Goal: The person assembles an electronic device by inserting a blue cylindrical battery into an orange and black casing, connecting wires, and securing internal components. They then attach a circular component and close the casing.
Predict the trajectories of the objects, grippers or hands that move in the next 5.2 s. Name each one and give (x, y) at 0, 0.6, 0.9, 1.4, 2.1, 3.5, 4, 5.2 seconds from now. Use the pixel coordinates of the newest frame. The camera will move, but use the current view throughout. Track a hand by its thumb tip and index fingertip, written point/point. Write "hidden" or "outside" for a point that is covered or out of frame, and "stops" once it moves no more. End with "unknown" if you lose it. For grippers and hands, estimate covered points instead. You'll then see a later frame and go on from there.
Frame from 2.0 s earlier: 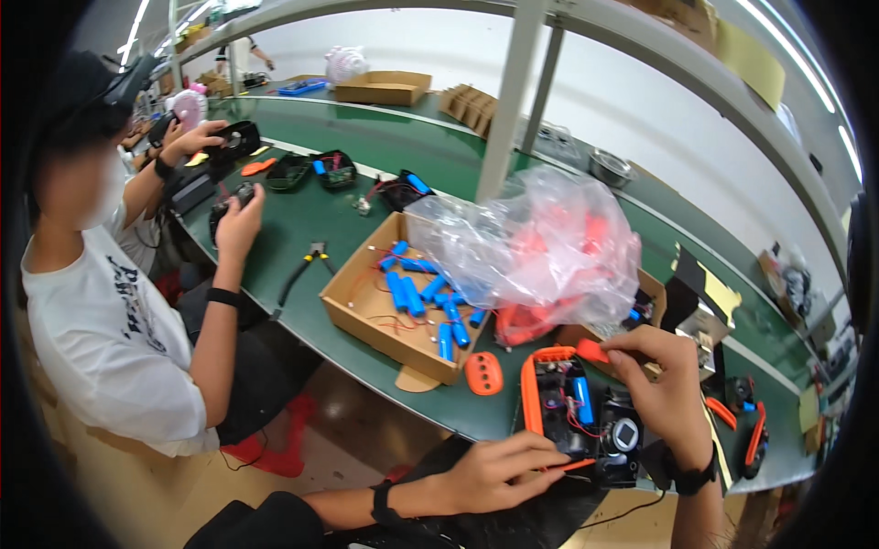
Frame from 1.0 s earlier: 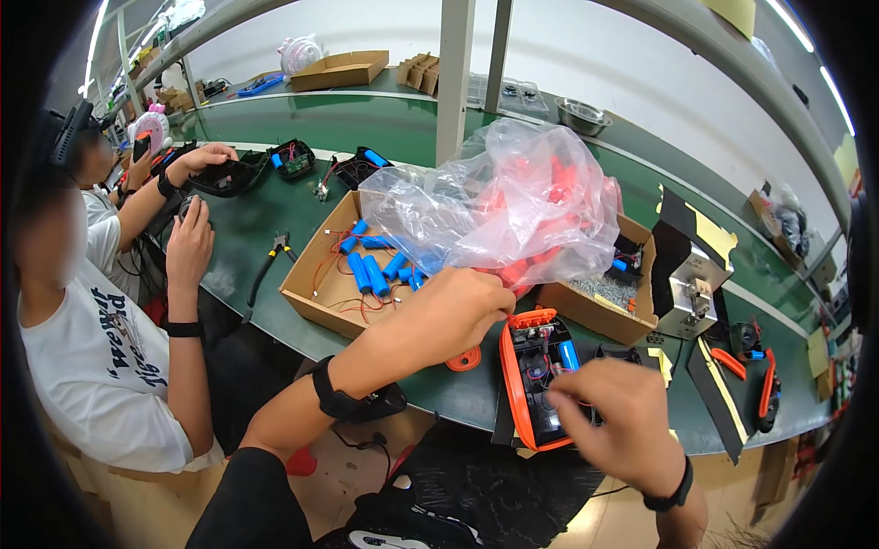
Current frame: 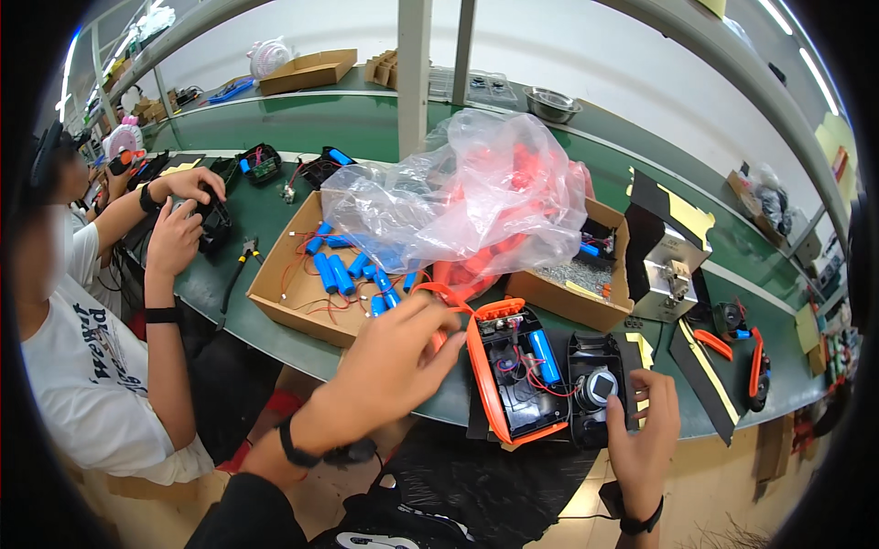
orange and black casing: (516, 373) (519, 375) (520, 374) (526, 387) (532, 383) (500, 373) (500, 367) (490, 363)
black casing cover: (597, 390) (588, 390) (590, 387) (613, 378) (622, 366) (542, 374) (541, 373) (529, 380)
round speaker driver: (599, 387) (586, 388) (589, 382) (624, 378) (617, 372) hidden hidden (547, 384)
blue cylindrical battery: (544, 357) (549, 372) (547, 371) (570, 377) (557, 369) hidden hidden hidden
left hand: (461, 348)/(456, 322) (501, 361)/(471, 330) (502, 354)/(490, 333) (489, 349)/(543, 343) (506, 343)/(550, 329) (508, 355)/(508, 311) (505, 352)/(508, 313) (504, 371)/(501, 314)
right hand: (611, 404)/(631, 381) (593, 389)/(610, 379) (606, 379)/(600, 375) (669, 383)/(604, 366) (669, 390)/(638, 335) (514, 419)/(563, 336) (508, 419)/(555, 339) (497, 441)/(571, 351)

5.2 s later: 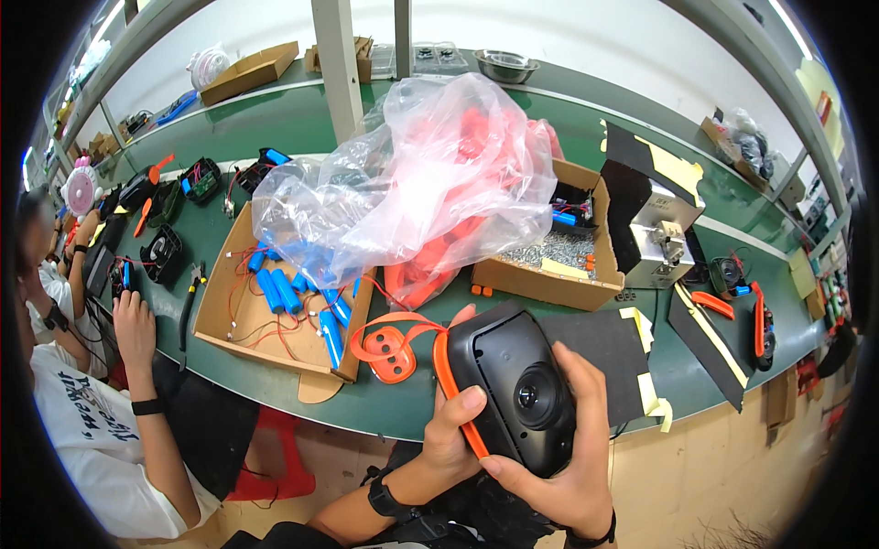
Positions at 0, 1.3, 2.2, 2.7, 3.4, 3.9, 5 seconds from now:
orange and black casing: (460, 384) (511, 396) (504, 398) (501, 398) (504, 400) (505, 401) hidden
black casing cover: (514, 390) (592, 371) (617, 371) (620, 384) (628, 379) (629, 373) (540, 394)
round speaker driver: (536, 394) (572, 376) (616, 371) (614, 387) (629, 375) (614, 373) hidden
left hand: (480, 388)/(474, 309) (484, 382)/(485, 317) (480, 377)/(484, 318) (481, 382)/(487, 318) (469, 382)/(510, 334) (469, 378)/(500, 323) unknown
right hand: (484, 463)/(561, 350) (603, 422)/(600, 337) (653, 390)/(624, 357) (622, 399)/(610, 359) (693, 386)/(617, 348) (666, 413)/(647, 318) (515, 452)/(565, 355)

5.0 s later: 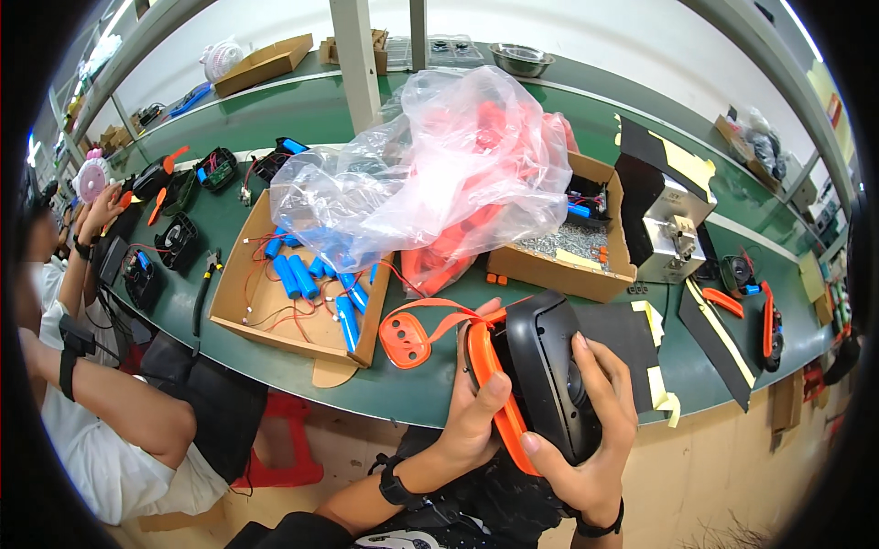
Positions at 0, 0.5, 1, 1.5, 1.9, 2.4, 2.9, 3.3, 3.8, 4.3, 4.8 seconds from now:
orange and black casing: hidden (507, 386) (516, 384) (515, 370) (488, 368) (483, 375) (490, 351) stops
black casing cover: (552, 377) (572, 370) (634, 353) (642, 350) stops
round speaker driver: hidden (541, 386) (559, 387) (571, 368) (597, 358) (576, 377) (617, 403) (594, 444) (585, 450) (573, 445) (493, 432)
blue cylindrical battery: hidden (540, 347) (544, 349) (543, 334) (565, 342) (525, 366) (500, 331) (516, 346) (515, 359) (521, 369) (526, 357)
right hand: (525, 438)/(577, 342) (545, 434)/(602, 334) (671, 350)/(659, 334) (551, 384)/(585, 324) (601, 365)/(598, 325) (613, 347)/(551, 352) (664, 387)/(598, 367) (644, 434)/(589, 407) (631, 453)/(582, 409) (559, 458)/(577, 397) (504, 452)/(539, 411)

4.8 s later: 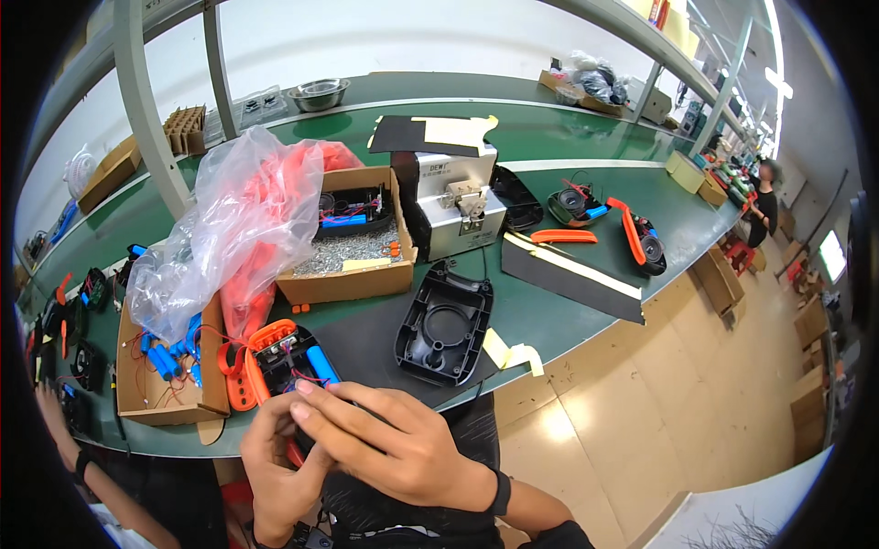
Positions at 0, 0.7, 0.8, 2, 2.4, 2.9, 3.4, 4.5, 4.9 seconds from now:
round speaker driver: (313, 436) (349, 423) (342, 427) (344, 416) (342, 413) (338, 411) (323, 403) (349, 427) (351, 430)
black foam tape sheet with yellow backing: (573, 276) (551, 269) (546, 269) (557, 277) (550, 265) (547, 277) (544, 284) stops
thin black foam strip: hidden hidden hidden hidden hidden hidden (368, 377) (368, 423) (367, 423)
left hand: (337, 437)/(307, 397) (360, 429)/(325, 402) (357, 431)/(321, 404) (354, 425)/(321, 397) (353, 426)/(317, 393) (349, 422)/(314, 380) (341, 415)/(302, 385) (371, 429)/(338, 406) (366, 429)/(343, 404)
right hand: (336, 453)/(317, 406) (533, 253)/(551, 259) (530, 256)/(549, 256) (561, 230)/(552, 235) (549, 225)/(551, 228) (540, 204)/(548, 222) (374, 408)/(390, 380) (356, 434)/(405, 397) (358, 433)/(405, 394)

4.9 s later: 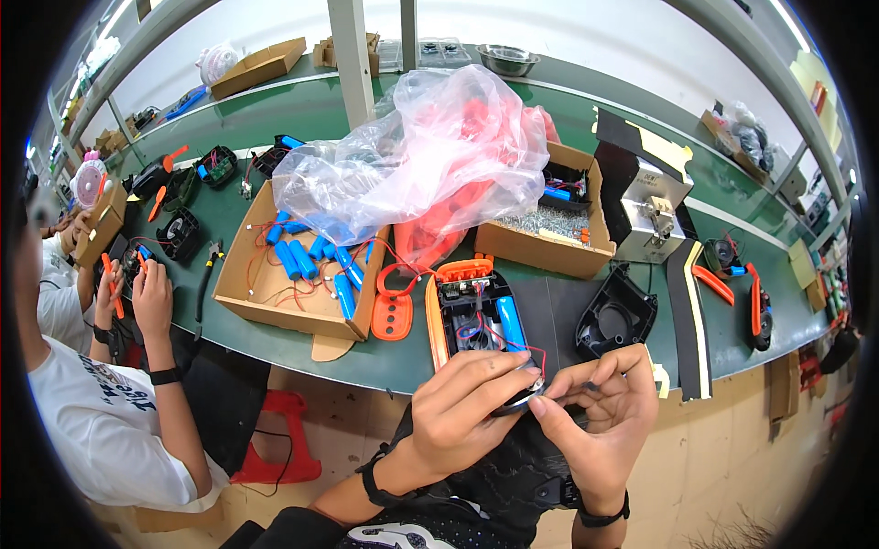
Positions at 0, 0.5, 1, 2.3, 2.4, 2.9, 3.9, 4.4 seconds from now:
round speaker driver: (516, 393) (515, 387) (515, 387) (511, 385) (509, 382) (506, 383) (482, 387) (478, 391)
thin black foam strip: (543, 391) (542, 390) (543, 387) (550, 399) (548, 399) (533, 400) (515, 403) (501, 405)
left hand: (523, 396)/(530, 365) (525, 397)/(524, 362) (524, 397)/(526, 370) (521, 400)/(528, 384) (512, 401)/(526, 385) (493, 390)/(503, 382) (471, 399)/(465, 397) (467, 395)/(462, 370)
right hand: (533, 398)/(598, 373) (535, 395)/(598, 371) (538, 392)/(599, 376) (568, 397)/(587, 394) (568, 396)/(582, 393) (553, 404)/(564, 400) (547, 400)/(562, 387) (524, 398)/(540, 384)

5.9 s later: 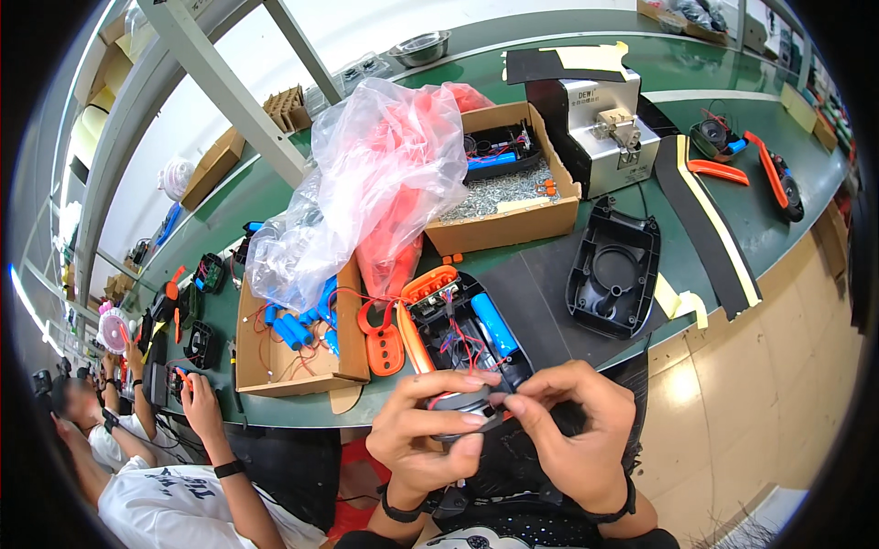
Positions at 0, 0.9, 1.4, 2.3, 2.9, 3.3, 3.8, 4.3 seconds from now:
round speaker driver: (470, 409) (481, 396) (491, 394) (503, 412) (506, 415) (509, 416) (507, 407) (503, 413)
thin black foam strip: (494, 401) (493, 371) (505, 366) hidden hidden hidden hidden hidden
left hand: (487, 427)/(476, 410) (458, 385)/(487, 345) (466, 376)/(488, 352) (498, 382)/(517, 354) (499, 381)/(521, 357) (501, 384)/(523, 358) (490, 397)/(520, 347) (489, 398)/(517, 337)
right hand: (512, 400)/(524, 390) (504, 384)/(512, 368) (522, 373)/(524, 358) (536, 385)/(538, 375) (535, 388)/(545, 382) (534, 391)/(535, 378) (539, 389)/(522, 369) (532, 390)/(518, 368)

